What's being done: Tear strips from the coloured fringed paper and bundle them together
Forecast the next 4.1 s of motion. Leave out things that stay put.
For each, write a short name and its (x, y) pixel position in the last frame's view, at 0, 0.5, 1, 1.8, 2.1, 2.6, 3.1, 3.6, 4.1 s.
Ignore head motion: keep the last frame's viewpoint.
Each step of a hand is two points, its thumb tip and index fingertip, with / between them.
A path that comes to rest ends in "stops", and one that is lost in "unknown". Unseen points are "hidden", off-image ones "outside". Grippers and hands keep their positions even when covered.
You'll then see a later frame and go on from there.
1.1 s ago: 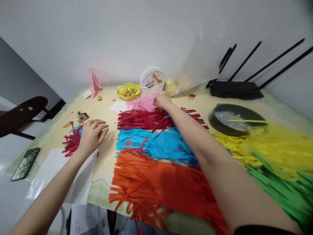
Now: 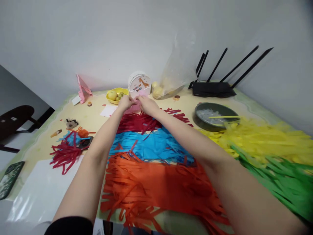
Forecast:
pink fringed paper piece: (136, 100) (127, 98) (83, 67) (136, 189) outside outside outside (147, 232) (151, 232)
left hand: (136, 104)/(133, 105) (118, 88)/(120, 89) (68, 57)/(68, 58) (113, 197)/(110, 193) outside/(113, 215) unknown
right hand: (140, 104)/(135, 100) (139, 106)/(139, 107) (140, 110)/(141, 106) (154, 204)/(161, 196) unknown

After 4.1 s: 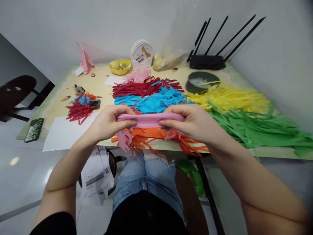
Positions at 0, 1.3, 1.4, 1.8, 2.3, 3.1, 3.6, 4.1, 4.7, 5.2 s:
pink fringed paper piece: (148, 120) (148, 124) (148, 124) (147, 118) (147, 119) (150, 120) (151, 114) (151, 117) (153, 119) (153, 115)
left hand: (138, 123)/(136, 122) (143, 131)/(142, 127) (146, 129)/(138, 134) (140, 120)/(143, 120) (136, 121)/(139, 126) (145, 120)/(142, 126) (140, 118)/(146, 115) (138, 119)/(144, 121) (148, 117)/(146, 121) (145, 113)/(153, 113)
right hand: (157, 122)/(163, 126) (169, 128)/(159, 133) (164, 128)/(155, 127) (156, 120)/(152, 120) (161, 122)/(156, 125) (158, 125)/(152, 116) (161, 115)/(155, 115) (166, 120)/(158, 124) (165, 124)/(156, 122) (152, 114)/(152, 120)

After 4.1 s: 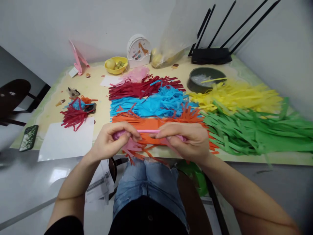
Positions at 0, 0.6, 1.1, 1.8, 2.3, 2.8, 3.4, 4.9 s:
pink fringed paper piece: (147, 132) (151, 132) (152, 128) (172, 92) (169, 72) (165, 83) (163, 108) (154, 128)
left hand: (132, 134)/(140, 136) (144, 129)/(142, 133) (140, 126)/(150, 125) (147, 74)/(149, 74) (147, 74)/(140, 78) (160, 81)/(153, 85) (167, 97)/(165, 100) (169, 113)/(161, 117)
right hand: (165, 134)/(155, 140) (163, 138)/(153, 138) (147, 130)/(148, 134) (159, 76)/(154, 76) (192, 75)/(196, 72) (203, 57)/(202, 58) (178, 91)/(173, 93) (168, 108)/(169, 111)

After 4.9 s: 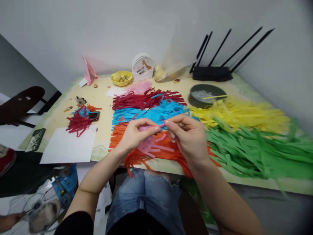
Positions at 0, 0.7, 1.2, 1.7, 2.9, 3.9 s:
pink fringed paper piece: (149, 141) (55, 133) (73, 123) (86, 117) stops
yellow fringed paper piece: hidden hidden hidden (240, 104) (239, 110) (224, 78)
left hand: (163, 128)/(157, 130) (78, 122)/(79, 122) (92, 111)/(94, 111) (182, 88)/(186, 87) (240, 103)/(234, 104) (223, 58)/(223, 60)
right hand: (164, 123)/(165, 126) (217, 132)/(209, 130) (263, 128)/(256, 127) (256, 119)/(247, 118) (257, 114)/(247, 113) (237, 119)/(240, 116)

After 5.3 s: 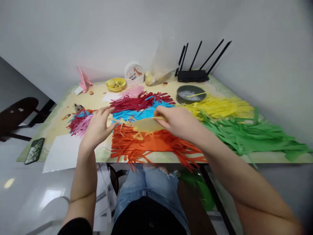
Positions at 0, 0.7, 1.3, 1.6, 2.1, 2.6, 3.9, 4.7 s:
yellow fringed paper piece: (147, 125) (144, 131) (145, 138) (147, 138) (147, 136) (147, 134) (148, 138) (148, 141)
left hand: (123, 121)/(122, 110) (125, 134)/(129, 127) (137, 138)/(130, 141) (138, 138)/(131, 142) (140, 141)/(137, 136) (137, 139)/(133, 139) (136, 140)/(133, 140) (135, 143)/(139, 141)
right hand: (156, 119)/(154, 119) (155, 132)/(148, 127) (161, 136)/(151, 139) (158, 140)/(149, 126) (151, 133)/(154, 137) (154, 136)/(163, 139) (158, 139)/(156, 134) (161, 140)/(158, 143)

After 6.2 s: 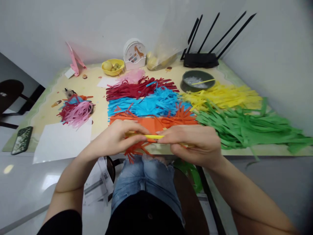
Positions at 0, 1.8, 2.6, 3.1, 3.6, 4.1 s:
yellow fringed paper piece: (154, 137) (128, 92) (135, 95) (139, 98) (141, 97) (135, 103)
left hand: (145, 137)/(149, 138) (124, 72)/(123, 73) (140, 79)/(136, 82) (149, 89)/(146, 92) (145, 94)/(145, 95) (145, 93)/(146, 94)
right hand: (170, 140)/(158, 147) (181, 73)/(185, 70) (201, 73)/(198, 72) (150, 90)/(151, 90) (144, 91)/(146, 93) (145, 92)/(146, 93)

